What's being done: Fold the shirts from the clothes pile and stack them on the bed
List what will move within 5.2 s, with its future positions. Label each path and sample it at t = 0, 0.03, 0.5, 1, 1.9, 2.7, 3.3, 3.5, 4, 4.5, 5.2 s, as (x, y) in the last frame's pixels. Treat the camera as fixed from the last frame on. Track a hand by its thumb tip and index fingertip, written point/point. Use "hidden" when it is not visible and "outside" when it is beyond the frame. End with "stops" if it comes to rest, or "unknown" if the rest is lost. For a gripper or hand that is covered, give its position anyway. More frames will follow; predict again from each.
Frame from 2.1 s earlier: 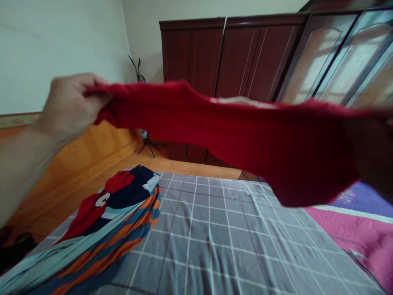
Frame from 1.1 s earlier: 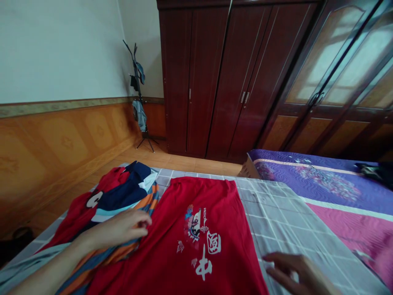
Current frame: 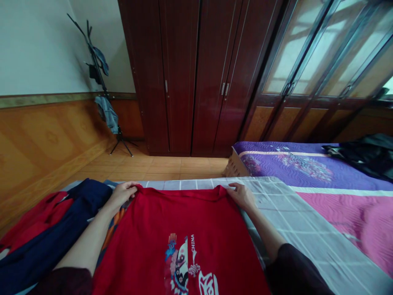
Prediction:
left hand: (140, 188)/(141, 187) (140, 187)/(141, 186) (139, 186)/(139, 185) (135, 187)/(136, 186) (140, 193)/(134, 200) (138, 192)/(134, 196) (138, 191)/(136, 193) (139, 187)/(136, 189) (139, 185)/(136, 186) (138, 181)/(135, 183) (144, 184)/(141, 184)
right hand: (228, 188)/(229, 186) (228, 189)/(228, 185) (224, 189)/(220, 189) (233, 183)/(230, 186) (230, 185)/(231, 188) (227, 184)/(230, 188) (225, 187)/(225, 190) (222, 187)/(224, 189) (226, 188)/(224, 189) (236, 184)/(234, 186) (232, 186)/(232, 185)

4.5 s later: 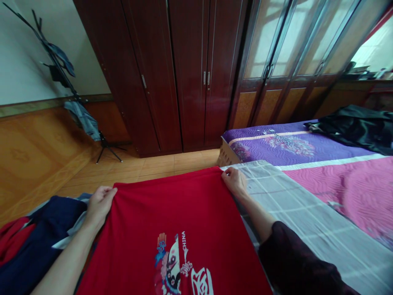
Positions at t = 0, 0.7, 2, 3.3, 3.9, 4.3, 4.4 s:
red T-shirt with China print: (173, 259) (177, 260) (182, 272) (183, 275) (183, 275) (181, 273) (180, 273)
left hand: (118, 188)/(115, 191) (126, 190)/(124, 191) (89, 268)/(101, 250) (132, 273)/(123, 245) (133, 205)/(122, 199) (117, 195)/(118, 194) (117, 194)/(118, 192)
right hand: (224, 173)/(224, 176) (220, 176)/(221, 175) (203, 187)/(205, 176) (200, 191)/(203, 178) (201, 191)/(204, 179) (203, 188)/(207, 176) (204, 187)/(207, 176)

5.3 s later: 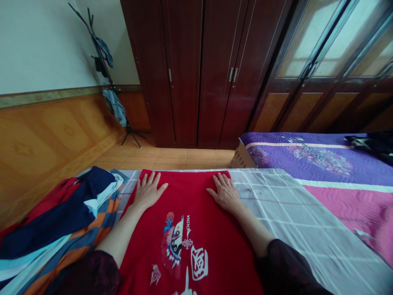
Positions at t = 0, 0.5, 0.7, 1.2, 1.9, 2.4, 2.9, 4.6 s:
red T-shirt with China print: (181, 252) (181, 252) (181, 252) (181, 252) (181, 252) (174, 259) (176, 258) (174, 264)
left hand: (166, 185)/(158, 175) (175, 192)/(172, 179) (170, 186)/(165, 175) (143, 250)/(146, 222) outside outside outside outside
right hand: (208, 190)/(214, 177) (208, 190)/(216, 176) (213, 185)/(221, 174) (209, 255)/(215, 225) outside outside outside outside

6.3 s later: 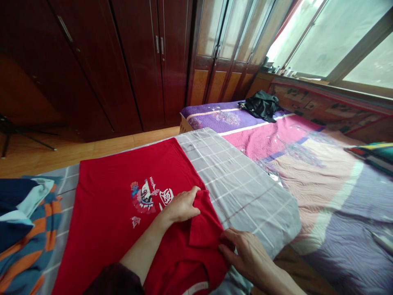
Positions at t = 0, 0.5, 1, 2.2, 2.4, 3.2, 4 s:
left hand: (197, 211)/(201, 193) (190, 218)/(200, 192) (194, 201)/(193, 201) (229, 238)/(213, 199) (228, 240)/(214, 199) (195, 267)/(182, 224) outside
right hand: (223, 248)/(221, 250) (219, 235)/(217, 238) (216, 243)/(214, 244) (202, 181)/(198, 174) (198, 176)/(196, 165) (178, 165)/(180, 153) outside

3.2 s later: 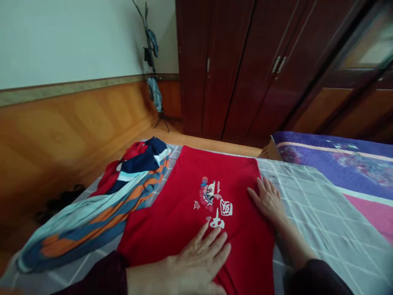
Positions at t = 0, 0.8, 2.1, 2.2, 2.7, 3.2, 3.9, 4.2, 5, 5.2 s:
left hand: outside/(233, 246) (131, 237)/(126, 236) (148, 282)/(151, 279) (150, 278)/(152, 277) (168, 200)/(171, 202) (171, 202)/(169, 204) (172, 228)/(173, 204) (176, 206)/(175, 187) (193, 159)/(187, 152) (193, 156)/(187, 149)
right hand: (249, 189)/(256, 178) outside/(155, 259) (193, 243)/(190, 253) (193, 242)/(192, 251) (175, 273)/(170, 255) (178, 258)/(172, 247) (182, 252)/(182, 257) (180, 252)/(183, 258) (173, 244)/(184, 248) (174, 249)/(185, 250)

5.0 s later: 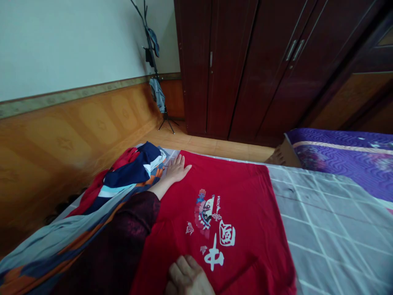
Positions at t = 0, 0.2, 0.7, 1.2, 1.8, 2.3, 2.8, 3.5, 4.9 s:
red T-shirt with China print: (209, 228) (209, 228) (209, 228) (209, 228) (209, 228) (209, 228) (202, 237) (200, 247) (201, 271)
left hand: (190, 167)/(185, 158) (190, 163)/(184, 155) (168, 282)/(179, 243) outside outside outside outside outside outside
right hand: (158, 282)/(171, 289) (159, 290)/(171, 293) (169, 294)/(173, 290) outside outside outside (286, 286)/outside outside/(276, 287) unknown

